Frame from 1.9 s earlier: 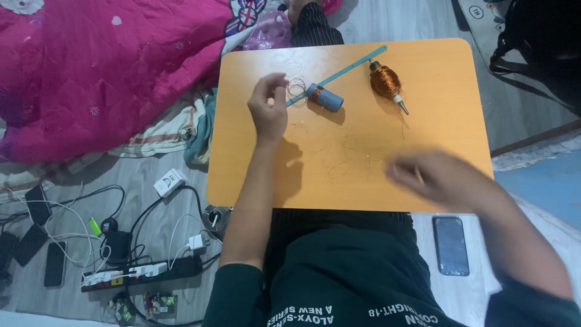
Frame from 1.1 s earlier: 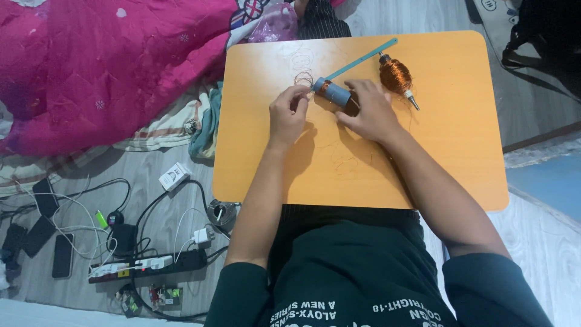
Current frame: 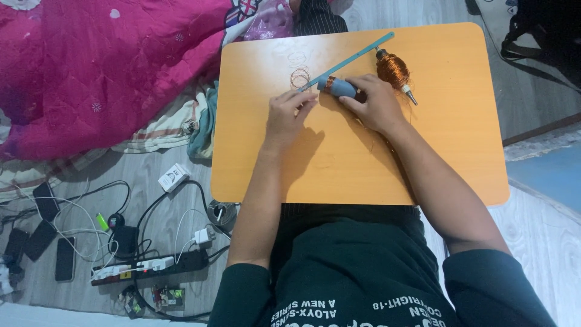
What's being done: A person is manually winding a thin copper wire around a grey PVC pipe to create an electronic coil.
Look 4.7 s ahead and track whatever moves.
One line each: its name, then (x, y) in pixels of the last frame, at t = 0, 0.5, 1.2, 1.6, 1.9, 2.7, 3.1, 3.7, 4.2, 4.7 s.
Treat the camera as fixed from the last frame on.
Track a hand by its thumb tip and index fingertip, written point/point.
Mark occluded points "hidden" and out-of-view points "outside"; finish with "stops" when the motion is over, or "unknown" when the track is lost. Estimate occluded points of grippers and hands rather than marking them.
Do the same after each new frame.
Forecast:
grey PVC pipe with copper winding: (337, 86) (338, 93) (343, 104) (332, 91) (328, 87) (335, 104) (340, 115) (342, 124) (346, 131) (344, 117)
left hand: (315, 100)/(318, 96) (303, 92)/(304, 84) (336, 116)/(335, 93) (322, 103)/(319, 82) (316, 97)/(317, 80) (320, 105)/(324, 91) (326, 111)/(332, 100) (329, 119)/(336, 109) (334, 125)/(342, 111) (329, 119)/(334, 107)
right hand: (340, 99)/(342, 78) (346, 104)/(342, 81) (349, 113)/(344, 91) (337, 120)/(334, 96) (342, 109)/(335, 101) (344, 107)/(340, 106) (355, 94)/(341, 87) (362, 89)/(355, 98) (338, 100)/(336, 94) (342, 95)/(340, 93)

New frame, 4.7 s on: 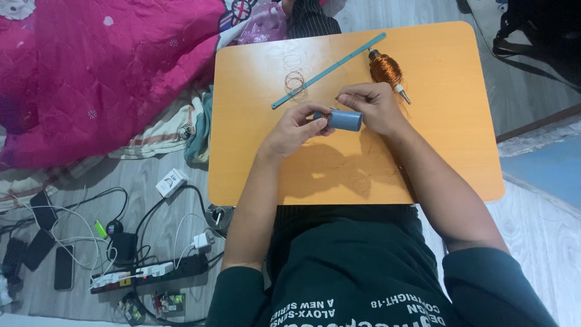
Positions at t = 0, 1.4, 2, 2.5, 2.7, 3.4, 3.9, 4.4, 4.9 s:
grey PVC pipe with copper winding: (339, 120) (317, 94) (322, 97) (333, 115) (334, 116) (335, 117) (330, 109) (315, 94) (328, 107)
left hand: (325, 122)/(329, 110) (316, 103)/(306, 84) (322, 109)/(316, 89) (332, 124)/(330, 103) (333, 125)/(333, 105) (329, 124)/(328, 105) (322, 115)/(322, 95) (313, 100)/(303, 87) (327, 113)/(323, 88)
right hand: (336, 98)/(335, 96) (331, 112)/(326, 111) (336, 111)/(332, 111) (340, 102)/(340, 101) (341, 102)/(341, 98) (338, 93)/(340, 93) (335, 100)/(331, 95) (332, 111)/(333, 114) (338, 103)/(335, 110)

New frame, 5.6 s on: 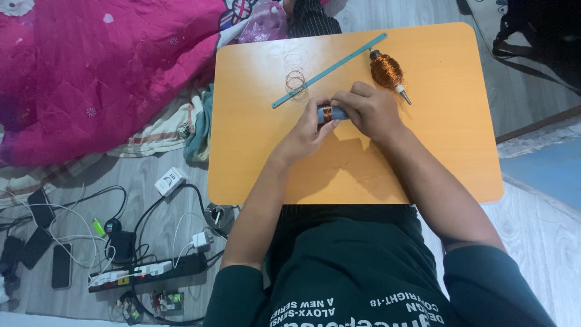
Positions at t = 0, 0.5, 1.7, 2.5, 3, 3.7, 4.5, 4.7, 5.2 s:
grey PVC pipe with copper winding: (335, 114) (340, 117) (315, 91) (329, 112) (335, 115) (331, 111) (320, 96) (322, 95) (324, 103)
left hand: (338, 123)/(331, 100) (337, 128)/(332, 108) (308, 99)/(308, 86) (334, 119)/(326, 100) (337, 127)/(329, 106) (325, 119)/(325, 104) (314, 97)/(313, 93) (327, 106)/(314, 98) (329, 116)/(316, 101)
right hand: (338, 100)/(331, 98) (340, 99)/(337, 98) (326, 112)/(328, 113) (333, 104)/(336, 110) (336, 102)/(332, 103) (337, 108)/(333, 106) (330, 113)/(327, 111) (333, 111)/(327, 110) (333, 109)/(334, 110)

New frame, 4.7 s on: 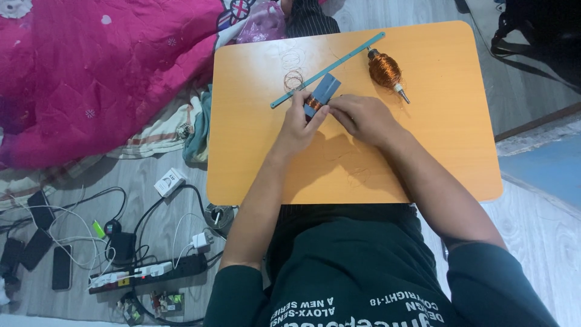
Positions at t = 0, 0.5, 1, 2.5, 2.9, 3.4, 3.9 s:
grey PVC pipe with copper winding: (321, 95) (323, 103) (330, 118) (325, 98) (314, 88) (326, 102) (334, 117)
left hand: (327, 106)/(313, 98) (329, 116)/(316, 101) (337, 128)/(327, 111) (308, 102)/(316, 93) (301, 91)/(308, 83) (325, 108)/(326, 93) (338, 122)/(332, 104)
right hand: (333, 111)/(326, 110) (333, 109)/(334, 110) (336, 105)/(338, 110) (337, 102)/(341, 103) (329, 108)/(329, 110) (333, 100)/(334, 106) (332, 103)/(337, 101)

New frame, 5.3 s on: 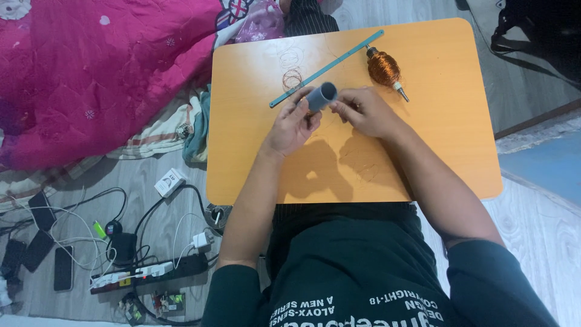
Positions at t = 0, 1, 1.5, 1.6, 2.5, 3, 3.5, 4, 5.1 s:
left hand: (305, 101)/(315, 89) (321, 107)/(306, 77) (324, 106)/(318, 82) (324, 107)/(321, 83) (323, 105)/(322, 83) (319, 103)/(321, 89) (326, 112)/(322, 92) (328, 110)/(313, 89) (311, 100)/(305, 90)
right hand: (330, 104)/(336, 115) (328, 108)/(324, 110) (331, 114)/(333, 116) (326, 112)/(330, 112) (326, 117)/(338, 106) (327, 118)/(336, 108) (332, 108)/(329, 103) (333, 109)/(326, 105) (329, 110)/(323, 109)

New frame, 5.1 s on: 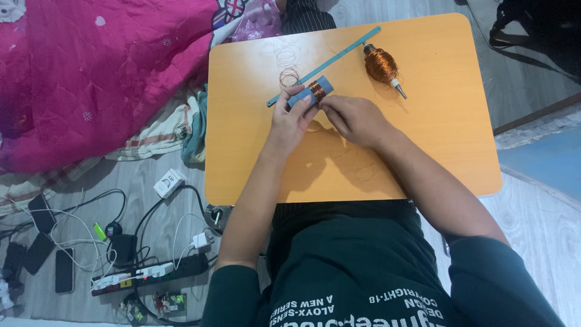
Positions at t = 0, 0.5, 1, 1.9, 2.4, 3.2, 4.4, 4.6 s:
grey PVC pipe with copper winding: (310, 95) (317, 98) (316, 100) (313, 103) stops
left hand: (309, 98)/(303, 87) (311, 98)/(307, 94) (305, 93)/(315, 80) (301, 91)/(312, 81) (312, 97)/(313, 89) (295, 90)/(315, 89) (317, 101)/(315, 93) (314, 98)/(319, 94)
right hand: (327, 107)/(321, 107) (327, 107)/(326, 112) (328, 106)/(336, 116) (328, 104)/(329, 112) stops

